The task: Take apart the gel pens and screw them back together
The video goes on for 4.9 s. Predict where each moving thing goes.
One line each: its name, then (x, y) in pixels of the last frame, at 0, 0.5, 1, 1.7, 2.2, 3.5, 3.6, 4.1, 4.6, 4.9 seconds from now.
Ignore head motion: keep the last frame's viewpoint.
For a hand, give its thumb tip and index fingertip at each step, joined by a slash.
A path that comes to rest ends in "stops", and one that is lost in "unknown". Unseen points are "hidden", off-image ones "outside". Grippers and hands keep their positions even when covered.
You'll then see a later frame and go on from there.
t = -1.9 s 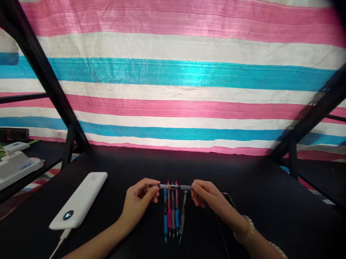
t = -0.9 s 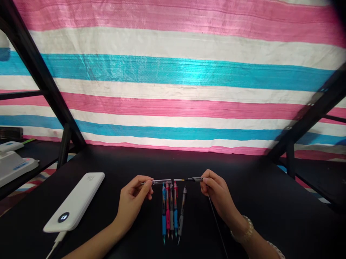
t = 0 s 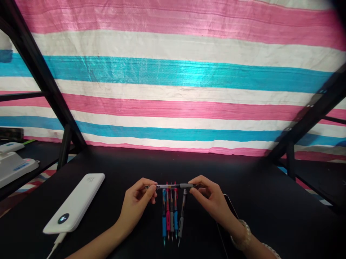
grey gel pen: (172, 186) (172, 188) (171, 188) (171, 188) (171, 191) (170, 192) (169, 191) (165, 194) (158, 207) (155, 207)
left hand: (156, 185)/(157, 187) (157, 186)/(158, 187) (156, 184)/(157, 186) (157, 185)/(158, 187) (158, 186)/(158, 188) (159, 184)/(160, 184) (159, 184)/(160, 183) (156, 180)/(156, 173) (157, 182)/(157, 173) (158, 183)/(158, 175)
right hand: (191, 187)/(189, 188) (188, 190)/(186, 195) (188, 189)/(186, 195) (188, 189)/(190, 197) (188, 189)/(194, 205) (183, 200)/(191, 216) (182, 202)/(192, 216) (182, 201)/(190, 215) (182, 200)/(186, 212) (182, 202)/(187, 213)

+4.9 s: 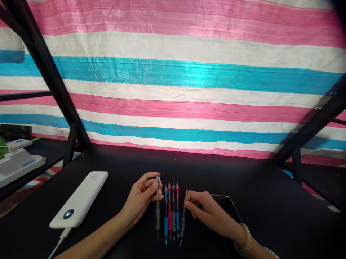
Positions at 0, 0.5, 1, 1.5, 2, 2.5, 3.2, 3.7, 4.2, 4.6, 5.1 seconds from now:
grey gel pen: (158, 206) (158, 204) (155, 204) (142, 198) (123, 206) (120, 212) (126, 200) stops
blue gel pen: (166, 214) (166, 214) (166, 214) (166, 214) (166, 214) (166, 214) (167, 204) (173, 205) (178, 195) (175, 194) (174, 194)
left hand: (160, 182)/(160, 175) (160, 182)/(159, 175) (159, 181)/(157, 175) (149, 173)/(147, 167) (133, 185)/(134, 178) (130, 186)/(133, 180) (165, 200)/(170, 202) (172, 208)/(168, 211) (172, 200)/(175, 199) (167, 196)/(171, 194) (168, 193)/(169, 191)
right hand: (184, 202)/(189, 214) (184, 203)/(188, 214) (184, 203)/(188, 214) (184, 202)/(189, 212) (184, 200)/(190, 212) (186, 197)/(189, 209) (187, 193)/(191, 206) (181, 207)/(184, 215) (186, 196)/(185, 197) (186, 194)/(189, 198) (190, 188)/(193, 201)

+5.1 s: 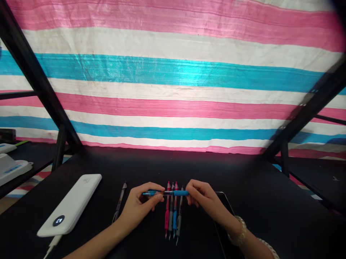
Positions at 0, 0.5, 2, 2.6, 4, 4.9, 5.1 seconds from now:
blue gel pen: (169, 193) (169, 191) (168, 190) (171, 189) (176, 185) (169, 190) (170, 192)
left hand: (163, 193)/(164, 190) (161, 191)/(162, 190) (160, 187)/(158, 189) (157, 186)/(156, 188) (159, 186)/(158, 189) (163, 189)/(160, 192) (164, 191)/(161, 194)
right hand: (184, 187)/(188, 199) (184, 188)/(188, 199) (183, 189)/(186, 195) (195, 187)/(197, 186) (198, 183)/(200, 183) (187, 190)/(185, 191) (186, 189)/(187, 198)

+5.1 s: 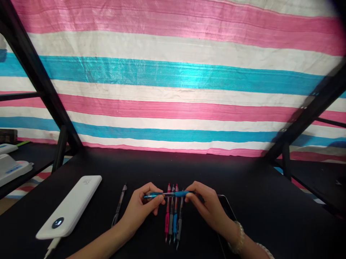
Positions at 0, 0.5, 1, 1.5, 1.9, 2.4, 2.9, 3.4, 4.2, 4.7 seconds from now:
blue gel pen: (170, 194) (169, 193) (168, 193) (169, 194) (169, 196) (156, 184) (152, 203) (153, 206) (127, 189) (121, 209)
left hand: (165, 194)/(162, 196) (163, 191)/(161, 193) (163, 191)/(161, 194) (164, 192)/(161, 194) (165, 193)/(162, 195) (153, 180)/(155, 179) (156, 183)/(152, 172) (157, 185)/(151, 175) (138, 170)/(132, 162) (132, 191)/(132, 182)
right hand: (187, 192)/(188, 201) (187, 191)/(187, 197) (186, 194)/(185, 193) (185, 194)/(186, 200) (183, 198)/(189, 208) (183, 195)/(190, 211) (184, 192)/(190, 210) (184, 192)/(191, 210) (183, 195)/(191, 210) (183, 196)/(192, 211)

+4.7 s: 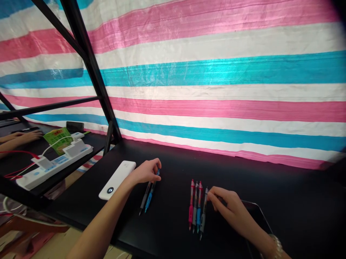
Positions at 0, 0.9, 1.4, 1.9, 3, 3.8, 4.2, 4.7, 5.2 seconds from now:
pink gel pen: (191, 204) (191, 204) (189, 203) (188, 196) (192, 190) (193, 192) stops
left hand: (160, 179)/(160, 171) (187, 204)/(195, 206) (190, 201)/(191, 204) (191, 198)/(187, 198) (188, 192)/(192, 189) (188, 194)/(191, 191) (189, 194)/(191, 191) stops
right hand: (208, 192)/(217, 208) (211, 188)/(217, 204) (206, 195)/(207, 204) (203, 200)/(205, 208) (208, 190)/(211, 199) (208, 190)/(211, 200) (207, 191)/(211, 201) (206, 195)/(210, 204) (206, 191)/(209, 202)

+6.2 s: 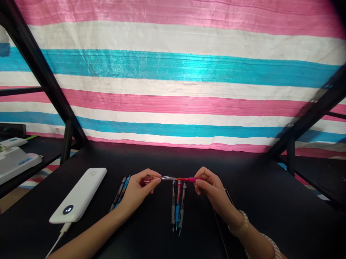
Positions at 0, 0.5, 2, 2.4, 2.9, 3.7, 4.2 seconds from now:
pink gel pen: (173, 178) (176, 178) (172, 192) (172, 191) stops
left hand: (160, 179)/(161, 179) (159, 179)/(160, 179) (168, 191)/(167, 192) (168, 189)/(167, 191) stops
right hand: (195, 180)/(198, 181) (199, 177)/(202, 180) (183, 193)/(185, 195) (183, 196)/(179, 188) (183, 193)/(182, 187) (185, 190)/(184, 185) (186, 188)/(189, 198)

